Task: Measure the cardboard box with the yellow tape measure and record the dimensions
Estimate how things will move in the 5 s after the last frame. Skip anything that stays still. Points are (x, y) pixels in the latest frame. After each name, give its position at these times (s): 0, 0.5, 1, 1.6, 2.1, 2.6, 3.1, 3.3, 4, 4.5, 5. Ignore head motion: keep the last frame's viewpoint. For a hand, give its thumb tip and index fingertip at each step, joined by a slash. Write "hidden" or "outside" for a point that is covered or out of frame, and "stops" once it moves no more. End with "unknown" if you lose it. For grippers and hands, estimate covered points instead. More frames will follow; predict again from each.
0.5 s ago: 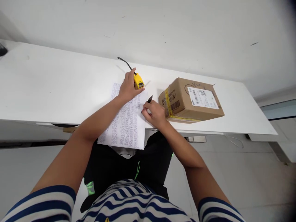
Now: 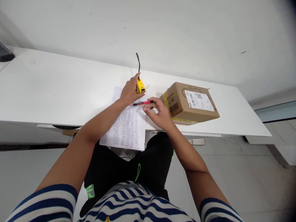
yellow tape measure: (140, 87) (143, 89) (141, 90) (142, 89) (143, 88) (142, 88) (141, 88) (141, 87) (141, 87) (138, 85) (161, 104)
red and black pen: (143, 103) (156, 106) (153, 107) (154, 107) (154, 107) (153, 107) (154, 105) (154, 106) (154, 108) (141, 104) (146, 108)
left hand: (147, 94)/(141, 74) (147, 94)/(145, 76) (147, 95)/(145, 83) (147, 96)/(146, 80) (146, 96)/(144, 81) (145, 95)/(144, 81) (145, 95)/(139, 82) (145, 95)/(140, 82) (145, 94)/(141, 80) (143, 91)/(138, 79) (174, 100)/(158, 79)
right hand: (143, 109)/(144, 106) (144, 100)/(141, 109) (139, 104)/(140, 112) (140, 104)/(140, 112) (140, 104)/(142, 113) (140, 103)/(141, 112) (140, 103)/(142, 112) (141, 102)/(141, 111) (142, 100)/(141, 109) (144, 103)/(143, 95) (144, 114)/(172, 99)

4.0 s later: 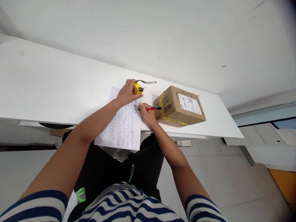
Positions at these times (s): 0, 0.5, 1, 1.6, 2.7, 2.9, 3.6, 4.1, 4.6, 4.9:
yellow tape measure: (137, 89) (135, 87) (159, 106) (224, 134) (236, 109) (221, 104) (195, 121) (192, 116) (198, 119) (208, 131)
red and black pen: (150, 109) (138, 106) stops
left hand: (141, 96)/(138, 83) (140, 93)/(135, 81) (172, 102)/(156, 82) (215, 121)/(199, 108) (176, 94)/(164, 97) (183, 100)/(169, 103) (198, 72)/(188, 76) (195, 89)/(182, 90) (204, 88)/(188, 89) (228, 111)/(209, 108)
right hand: (139, 102)/(137, 111) (140, 105)/(139, 97) (142, 114)/(168, 101) (224, 142)/(220, 124) (229, 109)/(231, 98) (216, 108)/(221, 96) (204, 131)/(241, 126) (196, 118)/(214, 108) (197, 123)/(205, 120) (202, 133)/(209, 133)

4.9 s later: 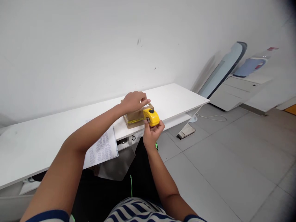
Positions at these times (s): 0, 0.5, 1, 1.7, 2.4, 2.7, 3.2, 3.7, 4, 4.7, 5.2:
yellow tape measure: (152, 117) (159, 125) (148, 107) (152, 96) (149, 97) (118, 138) (81, 115) (93, 115) (102, 116) (104, 117) (104, 117)
cardboard box: (136, 115) (128, 109) (129, 111) stops
red and black pen: (96, 127) (96, 127) (96, 127) (96, 127) (96, 127) (96, 127) (100, 127) (109, 121) (117, 124) stops
left hand: (150, 100)/(145, 103) (128, 115)/(116, 101) (117, 106)/(117, 107) (118, 106)/(113, 113) (107, 103)/(105, 111) (108, 131)/(114, 138) (71, 113)/(83, 115) (92, 112)/(90, 111) (105, 118)/(100, 112) (107, 121)/(103, 112) (108, 121)/(103, 112)
right hand: (146, 121)/(156, 118) (171, 125)/(162, 123) (153, 104)/(153, 102) (153, 91)/(156, 89) (147, 95)/(152, 88) (108, 144)/(115, 132) (104, 126)/(100, 122) (107, 123)/(106, 122) (110, 120)/(111, 122) (105, 125)/(112, 130) (107, 126)/(112, 130)

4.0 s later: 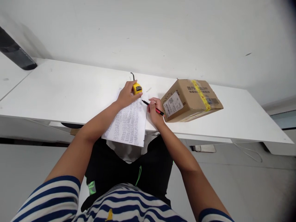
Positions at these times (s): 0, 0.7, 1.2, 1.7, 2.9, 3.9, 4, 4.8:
left hand: (141, 93)/(137, 82) (141, 97)/(139, 84) (141, 98)/(140, 83) (139, 102)/(140, 82) (139, 99)/(141, 85) (140, 96)/(142, 84) (139, 97)/(143, 85) (137, 97)/(138, 83)
right hand: (150, 100)/(146, 101) (140, 103)/(144, 111) (141, 104)/(143, 112) (141, 104)/(145, 112) (142, 104)/(148, 112) (145, 103)/(147, 111) (145, 103)/(147, 111) (145, 101)/(144, 98)

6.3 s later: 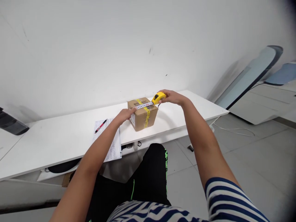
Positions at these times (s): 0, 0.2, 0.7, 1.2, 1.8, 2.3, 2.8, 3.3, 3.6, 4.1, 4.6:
yellow tape measure: (159, 97) (158, 97) (161, 119) (157, 118) (154, 114) (152, 149) (176, 149) (156, 133) (152, 140) (179, 126) (162, 120)
cardboard box: (142, 113) (142, 113) (142, 113) (142, 113) (142, 113) (142, 113) (136, 120) (138, 122) stops
left hand: (137, 108)/(131, 116) (138, 108)/(133, 115) (130, 91)/(130, 97) (138, 96)/(136, 101) (141, 92)/(140, 97) (153, 126)/(151, 121) (128, 133)/(121, 118) (135, 128)/(135, 129) (146, 138)/(136, 140) (130, 106)/(125, 109) (130, 115)/(129, 117)
right hand: (160, 102)/(157, 96) (158, 103)/(155, 96) (153, 121)/(158, 111) (153, 118)/(156, 109) (150, 117)/(157, 108) (146, 152)/(154, 146) (168, 150)/(179, 149) (153, 140)/(161, 124) (152, 147)/(156, 136) (175, 133)/(195, 117) (163, 125)/(166, 115)

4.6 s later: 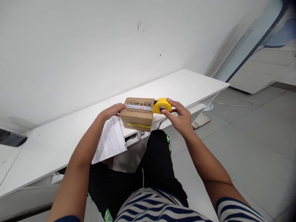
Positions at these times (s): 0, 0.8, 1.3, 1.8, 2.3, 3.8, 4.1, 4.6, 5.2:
yellow tape measure: (162, 106) (146, 93) (149, 144) (123, 150) (122, 164) (87, 116) (87, 117) (86, 123) (96, 122)
cardboard box: (138, 113) (138, 113) (138, 113) (138, 113) (137, 107) (140, 106) stops
red and black pen: (100, 123) (100, 123) (100, 123) (100, 123) (100, 123) (101, 127) (113, 127) (116, 125) (120, 123)
left hand: (127, 107)/(127, 109) (125, 105)/(124, 111) (136, 134)/(133, 147) (109, 151)/(127, 150) (106, 165)/(122, 160) (77, 118)/(88, 116) (78, 117)/(89, 116) (77, 119)/(84, 118) (98, 120)/(93, 119)
right hand: (163, 111)/(165, 100) (147, 96)/(147, 85) (148, 148)/(152, 134) (144, 132)/(131, 131) (141, 125)/(143, 117) (107, 122)/(106, 122) (114, 122)/(114, 120) unknown

